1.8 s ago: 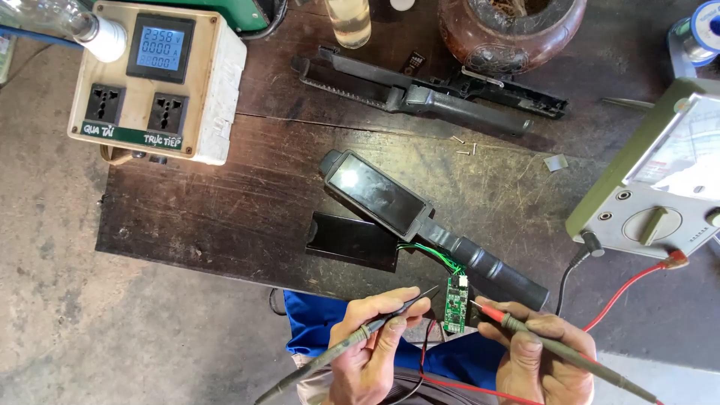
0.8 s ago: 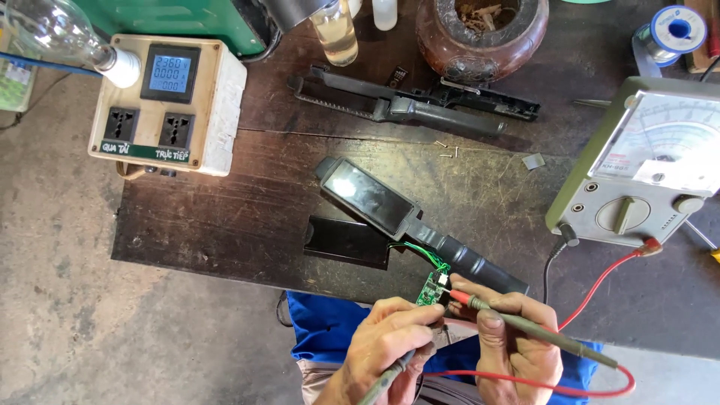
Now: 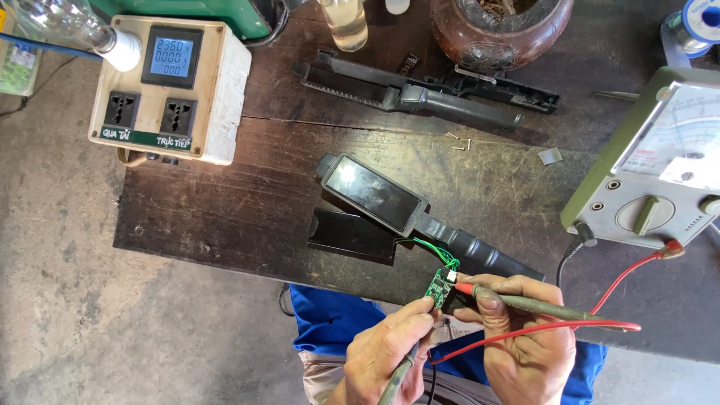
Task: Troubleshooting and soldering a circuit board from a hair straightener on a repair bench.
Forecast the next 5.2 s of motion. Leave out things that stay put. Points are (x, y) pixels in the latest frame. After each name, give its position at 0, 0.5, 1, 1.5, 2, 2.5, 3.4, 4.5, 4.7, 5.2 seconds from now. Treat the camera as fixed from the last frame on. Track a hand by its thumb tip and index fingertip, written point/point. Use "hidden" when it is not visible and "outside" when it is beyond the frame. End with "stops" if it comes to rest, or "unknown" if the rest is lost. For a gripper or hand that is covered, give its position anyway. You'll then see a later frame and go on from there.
right hand: (486, 292)/(500, 285) (485, 292)/(499, 284) (479, 289)/(493, 283) (474, 288)/(484, 285) (475, 280)/(474, 284) (482, 281)/(496, 277) (476, 284)/(489, 281) (474, 283)/(488, 280) (474, 281)/(482, 282) (475, 281)/(475, 285)

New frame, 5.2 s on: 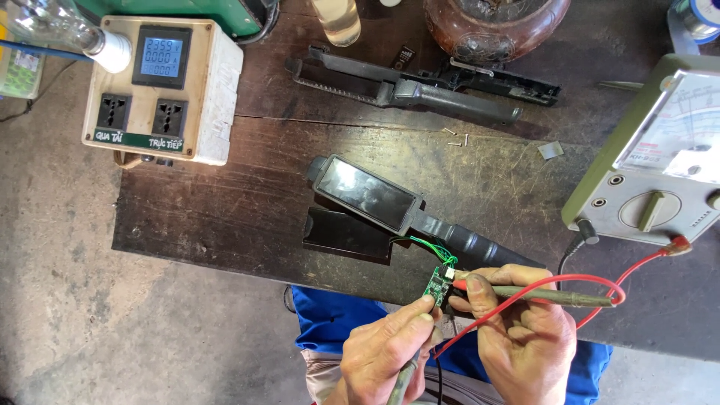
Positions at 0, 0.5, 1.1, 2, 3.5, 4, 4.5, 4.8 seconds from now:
red-tipped multimeter probe: (532, 294) (561, 356) (486, 401) outside outside outside (361, 392) (327, 378)
black-tipped multimeter probe: (406, 373) (376, 390) outside outside outside outside outside (581, 325)
left hand: (422, 339)/(430, 321) (418, 348)/(426, 330) outside/(475, 366) (479, 388)/(490, 344) outside unknown
right hand: (474, 279)/(475, 282) (513, 328)/(528, 320) outside/(480, 381) (653, 403)/outside (655, 404)/(590, 395) outside (582, 404)/(574, 386) (513, 312)/(541, 304)

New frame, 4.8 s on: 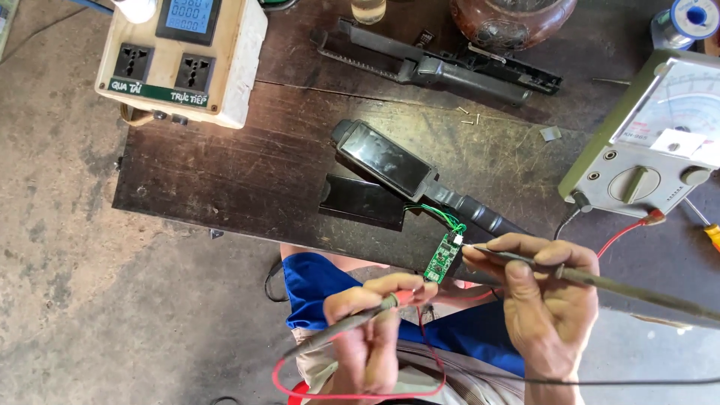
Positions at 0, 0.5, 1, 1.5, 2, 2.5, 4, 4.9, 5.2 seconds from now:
red-tipped multimeter probe: (354, 321) (390, 318) (406, 311) (414, 310) stops
black-tipped multimeter probe: (579, 277) (580, 256) (584, 252) (586, 248) (585, 243) stops
left hand: (379, 308)/(386, 309) (422, 288)/(434, 275) (434, 285)/(437, 265) (441, 286)/(444, 264) stops
right hand: (518, 269)/(544, 260) (492, 247)/(515, 250) (495, 244)/(522, 243) (493, 242)/(525, 240) (494, 240)/(525, 238) stops

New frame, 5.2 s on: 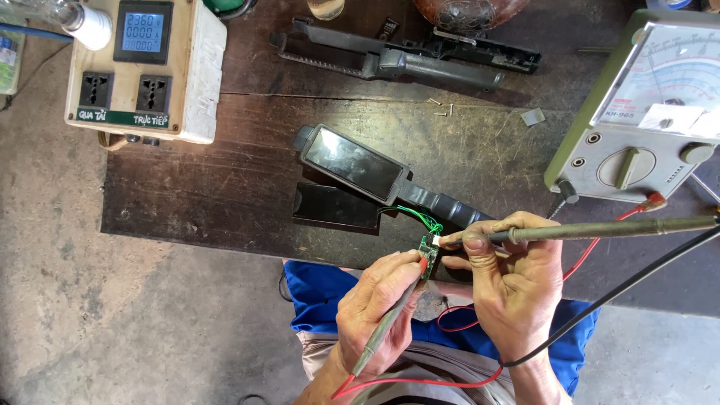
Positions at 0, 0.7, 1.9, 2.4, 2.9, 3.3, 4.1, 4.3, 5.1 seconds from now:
black-tipped multimeter probe: (571, 232) (571, 230) (569, 230) (568, 225) (567, 224) (570, 224) (568, 224) (566, 224) (550, 227)
right hand: (470, 238)/(504, 229) (469, 235)/(503, 228) (472, 237)/(503, 228) (472, 235)/(501, 224) (473, 233)/(501, 224) (474, 234)/(504, 225) (470, 233)/(501, 226) (471, 234)/(501, 225) (468, 236)/(489, 227)

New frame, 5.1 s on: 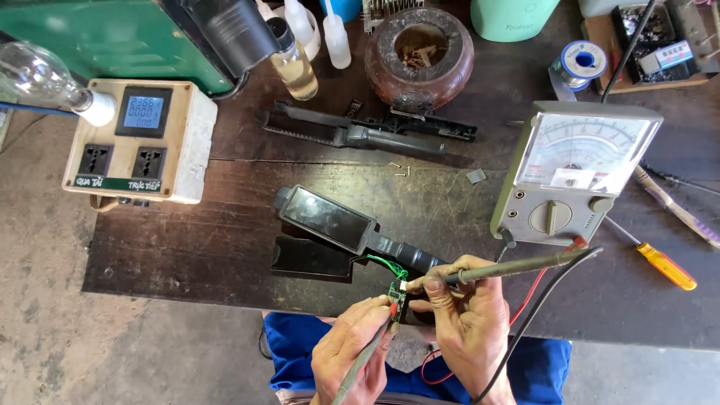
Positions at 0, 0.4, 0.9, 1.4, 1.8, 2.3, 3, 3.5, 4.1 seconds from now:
red-tipped multimeter probe: (367, 353) (363, 362) (363, 363) (349, 371) outside outside outside (485, 323) (466, 298)
black-tipped multimeter probe: (497, 270) (497, 273) (499, 277) (519, 369) (462, 396) outside outside outside (339, 399)
small green circuit board: (396, 300) (396, 302) (397, 303) (397, 310) (392, 314) (392, 314) (392, 314) (393, 312) (395, 308)
left hand: (390, 331)/(390, 310) (389, 333)/(388, 314) (388, 336)/(389, 315) (383, 350)/(385, 332) outside/(404, 393) outside outside (367, 362)/(374, 340) (376, 350)/(381, 331)
right hand: (430, 281)/(448, 272) (429, 283)/(449, 273) (430, 285)/(450, 276) (476, 354)/(491, 344) (443, 400)/outside outside outside/(461, 368) (445, 320)/(443, 310) (427, 294)/(434, 292)

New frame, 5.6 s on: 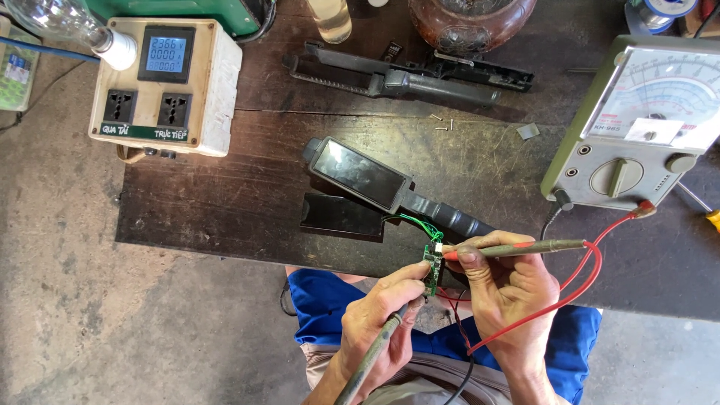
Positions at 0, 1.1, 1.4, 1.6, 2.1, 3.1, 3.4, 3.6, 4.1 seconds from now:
black-tipped multimeter probe: (378, 347) (382, 346) (386, 347) (390, 347) (397, 346) (395, 354) (396, 355) (396, 355) (403, 352)
left hand: (415, 301)/(423, 287) (415, 300)/(425, 287) (415, 299)/(427, 289) (417, 298)/(428, 289) (421, 299)/(430, 289) (419, 303)/(431, 303) (419, 302)/(432, 300) stops

